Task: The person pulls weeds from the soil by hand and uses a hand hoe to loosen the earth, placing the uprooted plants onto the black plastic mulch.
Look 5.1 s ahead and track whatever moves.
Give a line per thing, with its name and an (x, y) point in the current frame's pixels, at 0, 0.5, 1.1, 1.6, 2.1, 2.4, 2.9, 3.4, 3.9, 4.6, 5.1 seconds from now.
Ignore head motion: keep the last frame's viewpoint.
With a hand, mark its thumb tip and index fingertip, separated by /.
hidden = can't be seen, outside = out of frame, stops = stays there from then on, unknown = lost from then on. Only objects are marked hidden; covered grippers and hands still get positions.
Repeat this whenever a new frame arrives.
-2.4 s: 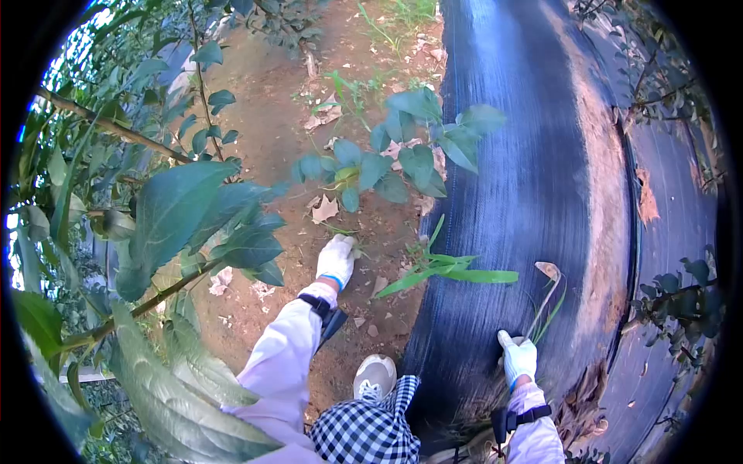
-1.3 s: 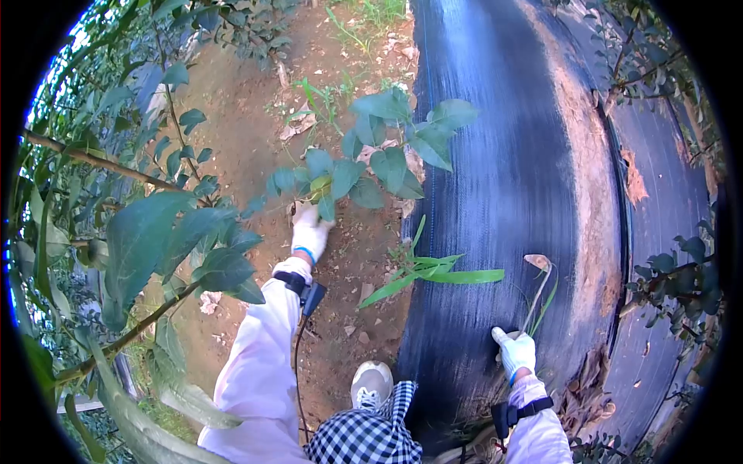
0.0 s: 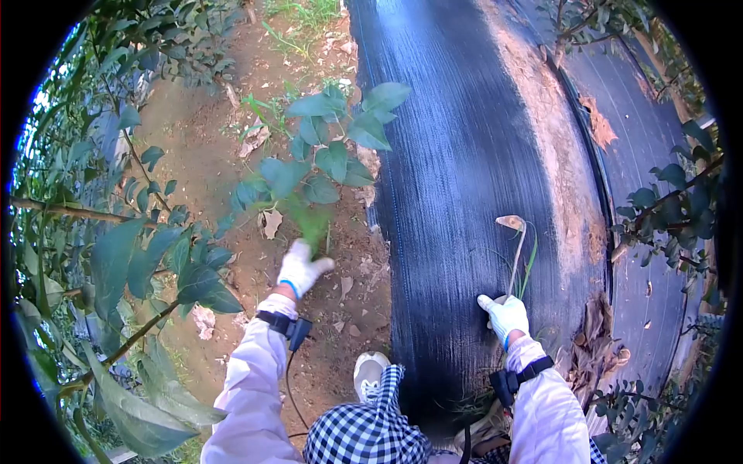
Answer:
small metal hand hoe: (515, 262) (515, 263) (515, 262) (515, 261) (515, 262) (516, 261) (516, 260) (516, 260) (516, 260) (516, 261) (530, 256)
bunch of long-bladed grass weeds: (309, 220) (334, 279) (367, 343) (329, 287) (352, 292) (320, 304) (319, 268) (330, 229) (262, 216) (332, 212) (479, 235)
left hand: (329, 260)/(320, 237) (333, 310)/(333, 292) (330, 344)/(330, 330) (323, 320)/(315, 309) (331, 319)/(326, 305) (328, 345)/(314, 332) (310, 295)/(304, 281) (309, 247)/(301, 236) (273, 229)/(267, 222) (339, 234)/(337, 227) (314, 233)/(301, 222)
right hand: (481, 298)/(491, 312) (481, 298)/(493, 311) (481, 298)/(491, 310) (480, 298)/(492, 311) (481, 298)/(492, 310) (480, 297)/(492, 309) (481, 298)/(492, 311) (481, 299)/(491, 311) (481, 299)/(492, 310) (482, 298)/(493, 312) (554, 283)/(556, 295)

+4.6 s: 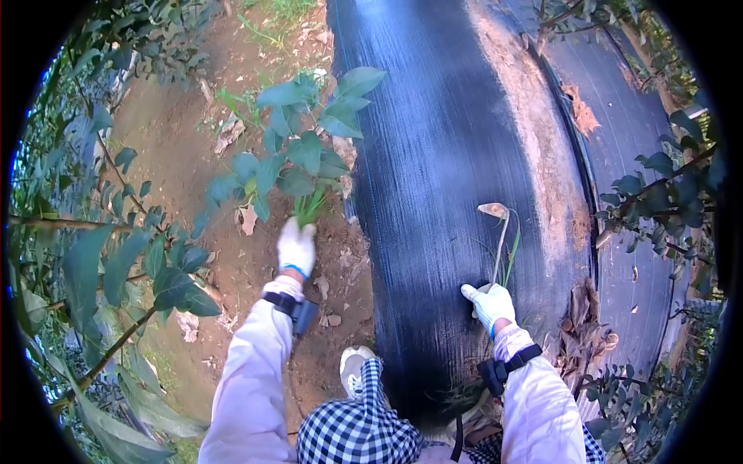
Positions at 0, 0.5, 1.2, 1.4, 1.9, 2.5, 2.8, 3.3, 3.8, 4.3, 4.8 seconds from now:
small metal hand hoe: (499, 249) (513, 243) (533, 235) (540, 231) (569, 198) (584, 167) (591, 150) (541, 82) outside (395, 14) (399, 23)
bunch of long-bladed grass weeds: (309, 205) (460, 224) (460, 224) (460, 224) (460, 224) (460, 224) (460, 224) hidden hidden hidden hidden
left hand: (316, 227)/(314, 220) (291, 227)/(277, 217) (294, 313)/(288, 302) (289, 282)/(284, 279) (362, 258)/(351, 238) (348, 196)/(329, 180) (279, 130)/(241, 125) (333, 228)/(319, 225) (238, 191)/(230, 199) (231, 178)/(225, 181) (212, 167)/(207, 170)
right hand: (466, 287)/(477, 301) (539, 271)/(541, 282) (525, 275)/(532, 281) (531, 269)/(540, 280) (574, 234)/(578, 242) (616, 205)/(608, 207) (606, 188)/(598, 192) (566, 105)/(570, 118) outside/(462, 7) (387, 36)/(403, 42) (389, 53)/(408, 59)

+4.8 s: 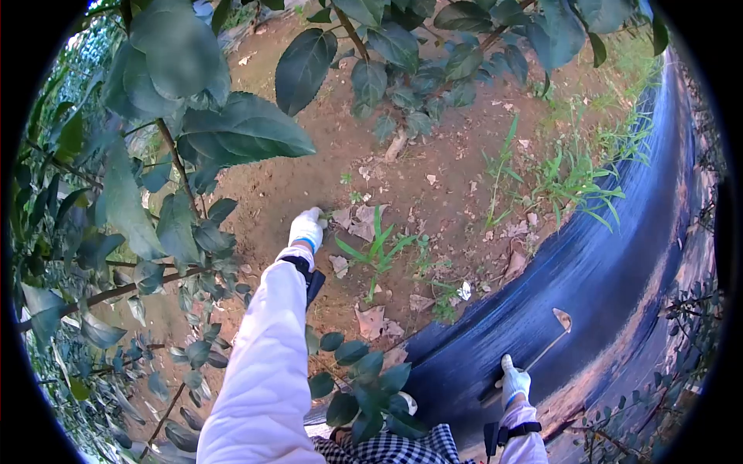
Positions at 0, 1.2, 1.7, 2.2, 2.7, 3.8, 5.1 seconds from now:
small bunch of green weeds: (376, 253) (376, 253) (376, 253) (376, 253) (408, 273) (387, 260) (450, 256)
left hand: (322, 220)/(318, 212) (314, 200)/(313, 197) (322, 319)/(309, 306) (341, 268)/(339, 262) (386, 272)/(387, 265) (351, 256)/(351, 245) (421, 279)/(428, 267)

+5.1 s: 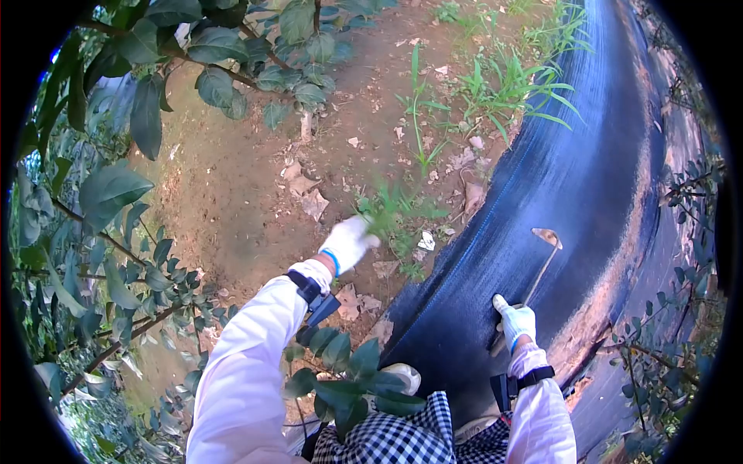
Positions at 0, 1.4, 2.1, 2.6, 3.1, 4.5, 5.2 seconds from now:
small metal hand hoe: (539, 276) (539, 276) (540, 275) (539, 275) (539, 275) (541, 275) (585, 226)
small bunch of green weeds: (389, 212) (406, 270) (298, 151) (413, 206) (465, 214) (599, 230) (599, 230)
thin grass stalk: (423, 148) (423, 148) (423, 148) (423, 148) (423, 148) (426, 154) (458, 154)
left hand: (374, 245)/(377, 230) (374, 276)/(382, 268) (316, 195)/(311, 176) (403, 226)/(408, 205) (441, 243)/(445, 214) (422, 168)/(418, 161) (453, 173)/(446, 162)
right hand: (495, 299)/(504, 315) (495, 298)/(504, 316) (496, 298)/(504, 315) (495, 299)/(503, 316) (495, 300)/(502, 317) (507, 302)/(514, 318) (584, 403)/(603, 294)

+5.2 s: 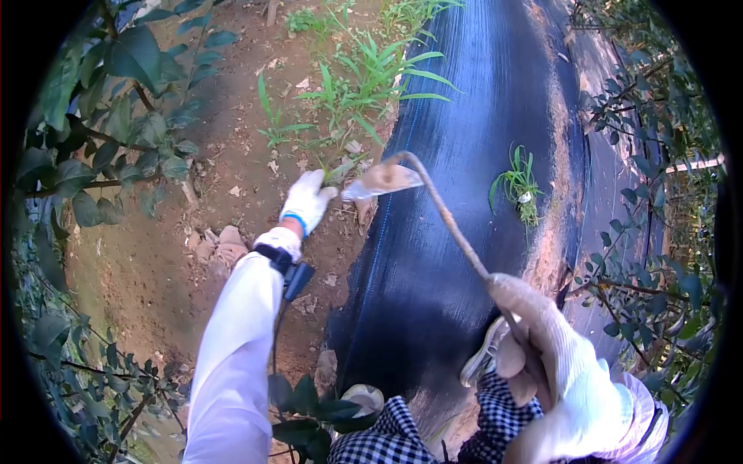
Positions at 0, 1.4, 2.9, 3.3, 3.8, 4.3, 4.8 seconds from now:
small metal hand hoe: (453, 226) (567, 35) (520, 90) stops
left hand: (334, 189)/(325, 180) (166, 271)/(150, 249) (299, 147)/(298, 143) (299, 139)/(291, 132) (286, 121)/(274, 110) (347, 119)/(344, 115) (328, 113)/(324, 99)
right hand: (492, 441)/(509, 293) (572, 55)/(555, 64) (574, 98)/(562, 96) (573, 95)/(563, 94) (572, 88)/(562, 87) (569, 80)/(561, 82) (571, 88)/(564, 90)

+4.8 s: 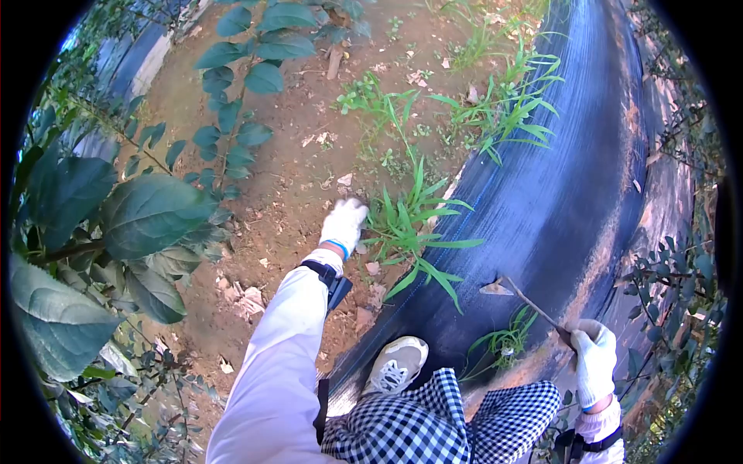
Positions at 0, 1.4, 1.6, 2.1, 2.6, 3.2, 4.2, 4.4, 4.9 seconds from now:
small metal hand hoe: (535, 306) (536, 309) (536, 308) (537, 309) (538, 311) (540, 310) (537, 316) (559, 300) (557, 288)
large leafy clump of grass weeds: (410, 230) (410, 230) (411, 225) (373, 178) (372, 145) (467, 205) (405, 270) (423, 227) (523, 332)
left hand: (360, 224)/(360, 208) (380, 208)/(384, 197) (386, 228)/(388, 220) (389, 216)/(384, 204) (393, 194)/(387, 178) (424, 209)/(432, 195) (359, 263)/(368, 248) (422, 283)/(425, 271) (347, 269)/(348, 252)
right hand: (577, 337)/(572, 331) (577, 340)/(570, 335) (578, 337)/(571, 332) (578, 337)/(571, 333) (575, 342)/(569, 336) (577, 340)/(571, 335) (572, 349)/(567, 341) (598, 341)/(594, 329) (594, 321)/(592, 309)

